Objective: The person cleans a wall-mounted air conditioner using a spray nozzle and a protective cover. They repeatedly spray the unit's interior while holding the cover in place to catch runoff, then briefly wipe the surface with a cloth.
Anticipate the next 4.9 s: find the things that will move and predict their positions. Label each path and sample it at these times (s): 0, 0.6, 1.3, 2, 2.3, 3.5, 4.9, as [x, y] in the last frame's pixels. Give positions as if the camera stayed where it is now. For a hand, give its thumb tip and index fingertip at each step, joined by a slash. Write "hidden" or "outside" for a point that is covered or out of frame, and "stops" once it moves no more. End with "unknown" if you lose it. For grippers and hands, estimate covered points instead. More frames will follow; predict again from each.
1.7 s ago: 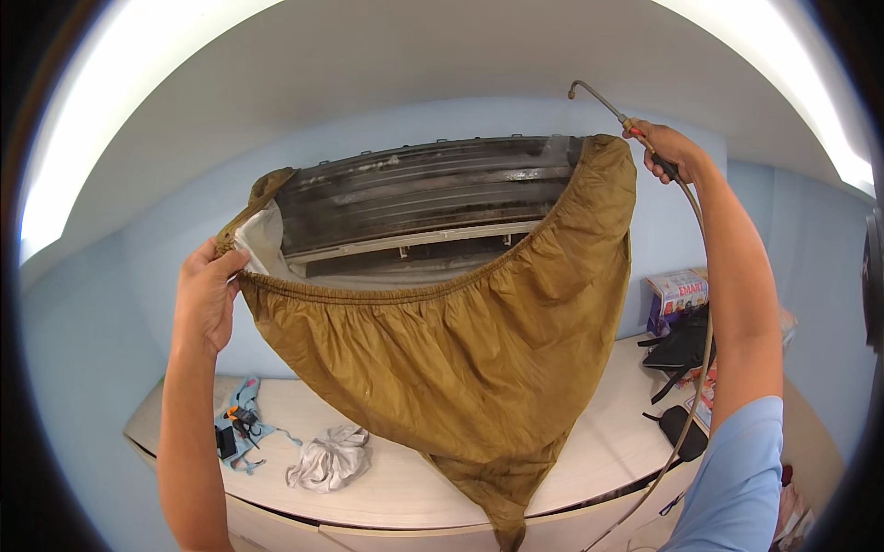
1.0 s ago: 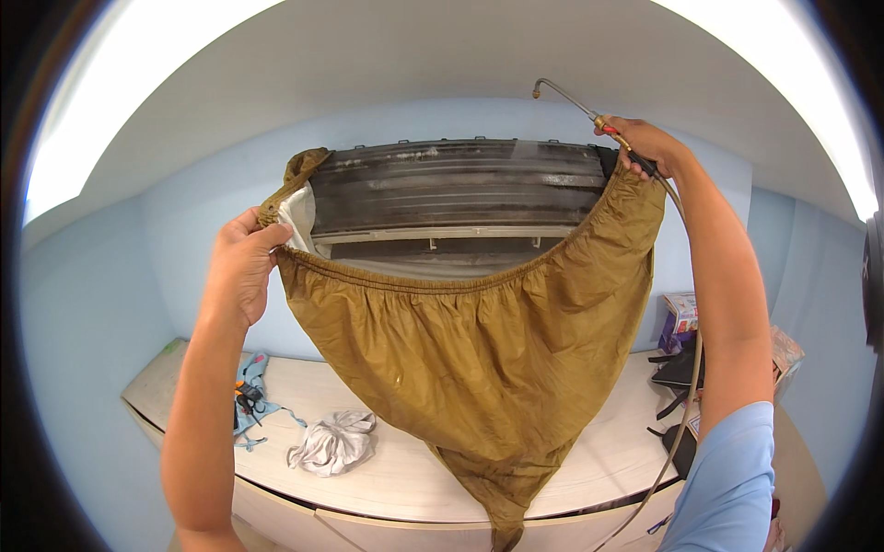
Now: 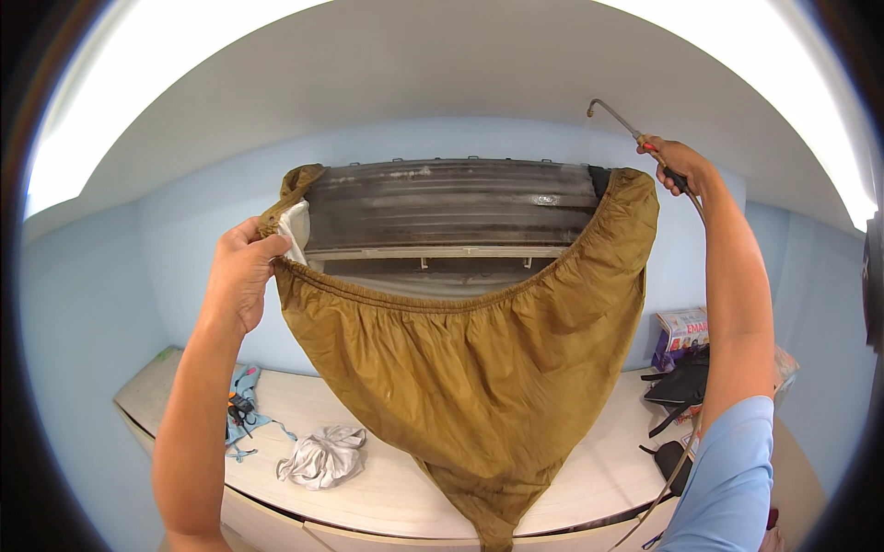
metal spray wand with hose: [642, 141] [582, 129] [522, 126] [483, 126] [466, 136] [558, 151] [387, 168]
olive-brown cleaning cover: [467, 373] [458, 372] [432, 372] [412, 361] [383, 359] [369, 339] [361, 310]
left hand: [284, 240]/[288, 225] [282, 238]/[287, 225] [249, 226]/[257, 218] [245, 198]/[263, 194] [228, 180]/[239, 165] [255, 194]/[261, 162] [227, 188]/[246, 140]
right hand: [645, 140]/[640, 154] [588, 128]/[583, 143] [527, 121]/[525, 141] [485, 122]/[486, 139] [469, 128]/[474, 148] [562, 144]/[557, 165] [390, 160]/[400, 179]

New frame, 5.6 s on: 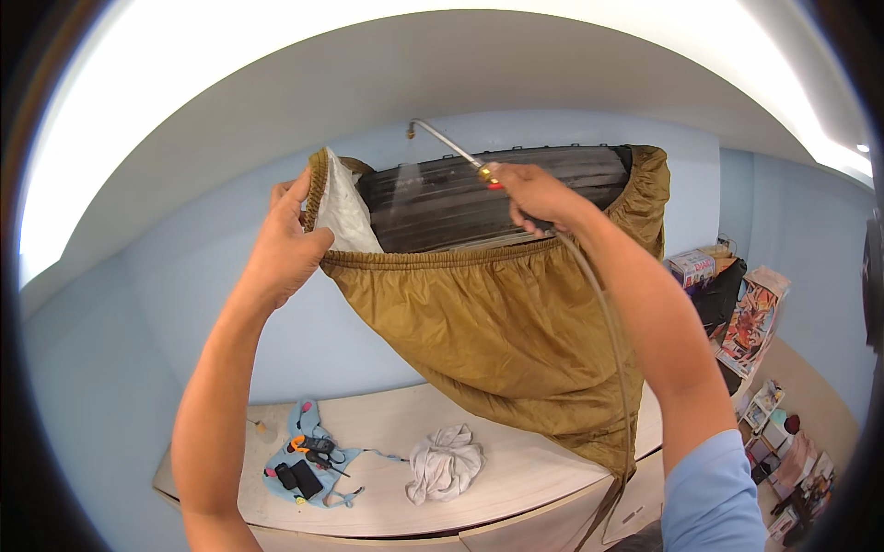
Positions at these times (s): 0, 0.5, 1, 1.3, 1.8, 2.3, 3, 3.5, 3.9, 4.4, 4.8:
metal spray wand with hose: [486, 172] [539, 164] [553, 151] [493, 150] [431, 153] [428, 135] [525, 130] [431, 147] [491, 142] [483, 168] [477, 187]
olive-brown cleaning cover: [511, 328] [508, 327] [522, 325] [510, 305] [487, 312] [476, 317] [499, 328] [470, 331] [491, 331] [494, 346] [498, 350]
left hand: [323, 233]/[319, 166] [334, 231]/[326, 167] [335, 168]/[350, 176] [322, 155]/[317, 141] [325, 196]/[318, 130] [331, 198]/[322, 132] [339, 200]/[330, 136] [340, 205]/[332, 141] [341, 208]/[330, 145] [350, 234]/[338, 162] [369, 241]/[354, 169]
right hand: [495, 168]/[493, 178] [544, 160]/[543, 173] [559, 147]/[555, 163] [500, 144]/[497, 163] [439, 148]/[437, 169] [434, 134]/[429, 156] [529, 129]/[522, 150] [441, 145]/[434, 171] [493, 138]/[489, 163] [489, 165]/[486, 183] [484, 185]/[480, 195]

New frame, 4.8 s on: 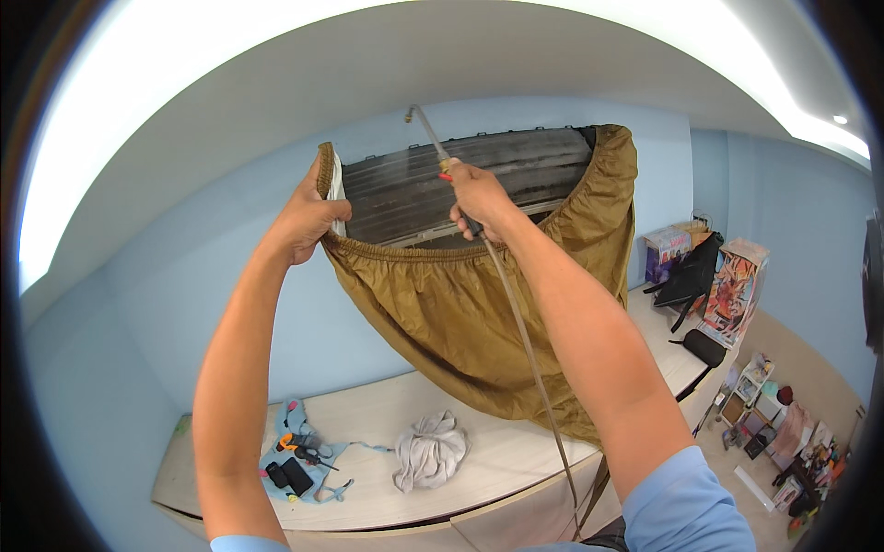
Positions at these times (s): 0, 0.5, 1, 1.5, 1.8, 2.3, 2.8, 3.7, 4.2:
metal spray wand with hose: [447, 164] [580, 144] [631, 166] [538, 198] [465, 219] [488, 179] [585, 178] [655, 158] [617, 140]
olive-brown cleaning cover: [477, 317] [503, 321] [507, 322] [501, 320] [497, 326] [498, 322] [510, 319] [539, 298] [542, 286]
left hand: [347, 215]/[331, 152] [349, 221]/[335, 160] [343, 234]/[338, 170] [352, 230]/[346, 168] [351, 227]/[339, 167] [346, 217]/[332, 158] [350, 216]/[342, 157] [362, 206]/[353, 151] [372, 195]/[360, 137]
right hand: [454, 160]/[451, 173] [585, 142]/[574, 155] [634, 165]/[621, 176] [546, 196]/[535, 205] [471, 214]/[465, 220] [498, 178]/[494, 186] [594, 171]/[580, 184] [662, 157]/[647, 169] [627, 136]/[615, 153]

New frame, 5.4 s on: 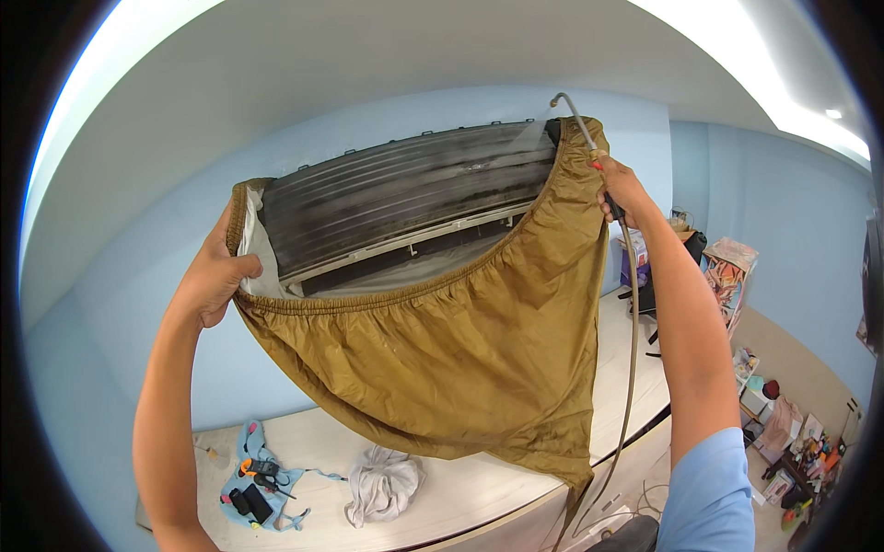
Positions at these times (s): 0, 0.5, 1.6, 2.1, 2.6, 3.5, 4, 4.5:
metal spray wand with hose: [598, 156] [609, 167] [638, 189] [641, 196] [605, 177] [566, 150] [593, 268] [631, 299]
olive-brown cleaning cover: [456, 359] [486, 350] [541, 358] [549, 366] [531, 379] [507, 391] [563, 386] [551, 268]
left hand: [256, 272]/[253, 195] [312, 325]/[347, 289] [686, 344]/[669, 331] [683, 348]/[668, 332] [662, 376]/[654, 350] [636, 387]/[631, 358] [585, 381]/[584, 354] [512, 383]/[510, 365]
right hand: [600, 152]/[589, 167] [615, 166]/[602, 176] [647, 191]/[631, 195] [651, 197]/[632, 199] [618, 179]/[601, 183] [568, 158]/[566, 176] [597, 283]/[590, 274] unknown

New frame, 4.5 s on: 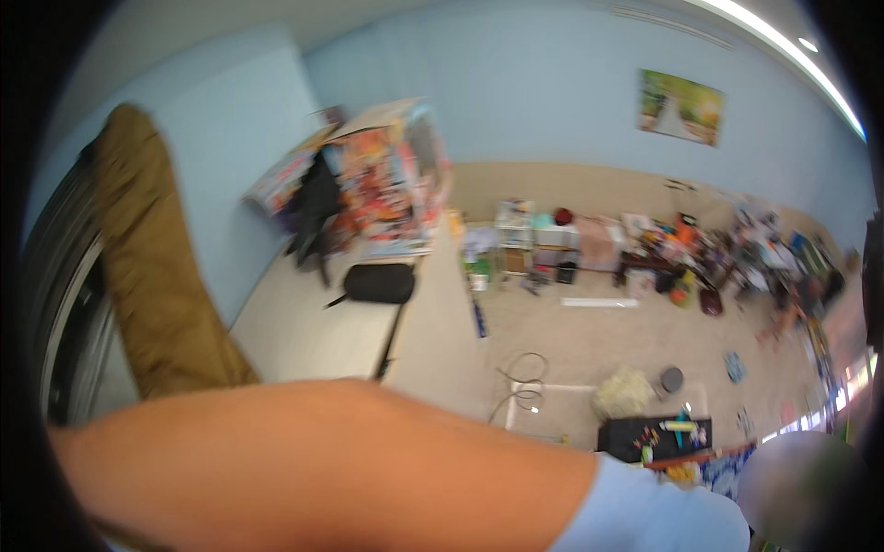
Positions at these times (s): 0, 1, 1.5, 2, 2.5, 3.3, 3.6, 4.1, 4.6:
metal spray wand with hose: [98, 301] [242, 300] [238, 283] [231, 275] [232, 312] [210, 476] [236, 454] [320, 344] [336, 368]
olive-brown cleaning cover: [159, 290] [163, 453] [180, 436] [179, 435] [200, 449] [227, 475] [212, 450] stops
left hand: [181, 464]/[162, 446] [212, 468]/[170, 426] unknown

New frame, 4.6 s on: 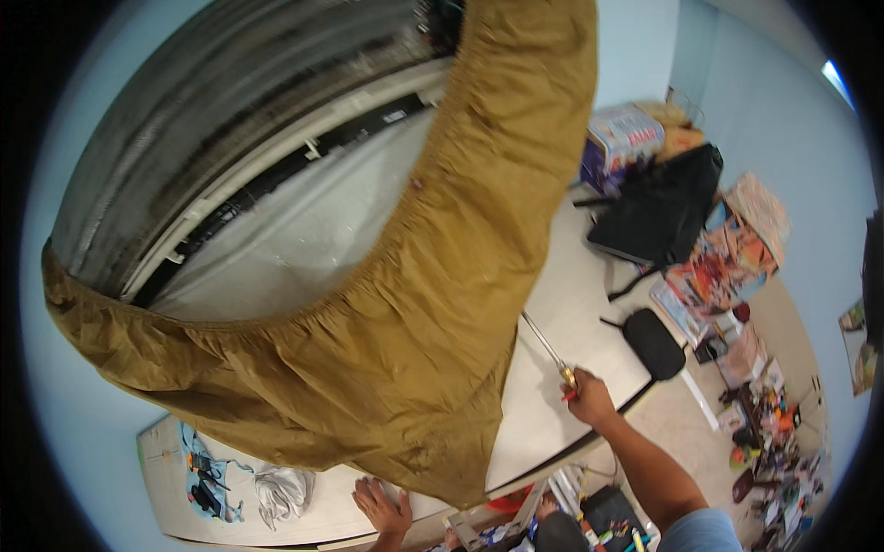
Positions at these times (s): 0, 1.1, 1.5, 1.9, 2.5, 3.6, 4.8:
metal spray wand with hose: [568, 375] [574, 344] [575, 340] [576, 339] [578, 334] [567, 337] hidden
left hand: [403, 494]/[373, 480] [412, 498]/[383, 486] [413, 495]/[383, 482] [414, 495]/[386, 482] [416, 495]/[385, 481] [440, 323]/[398, 280] [712, 198]/[651, 115]
right hand: [563, 389]/[570, 382] [561, 355]/[567, 365] [563, 352]/[569, 361] [565, 349]/[571, 361] [567, 347]/[573, 355] [559, 348]/[564, 358] unknown

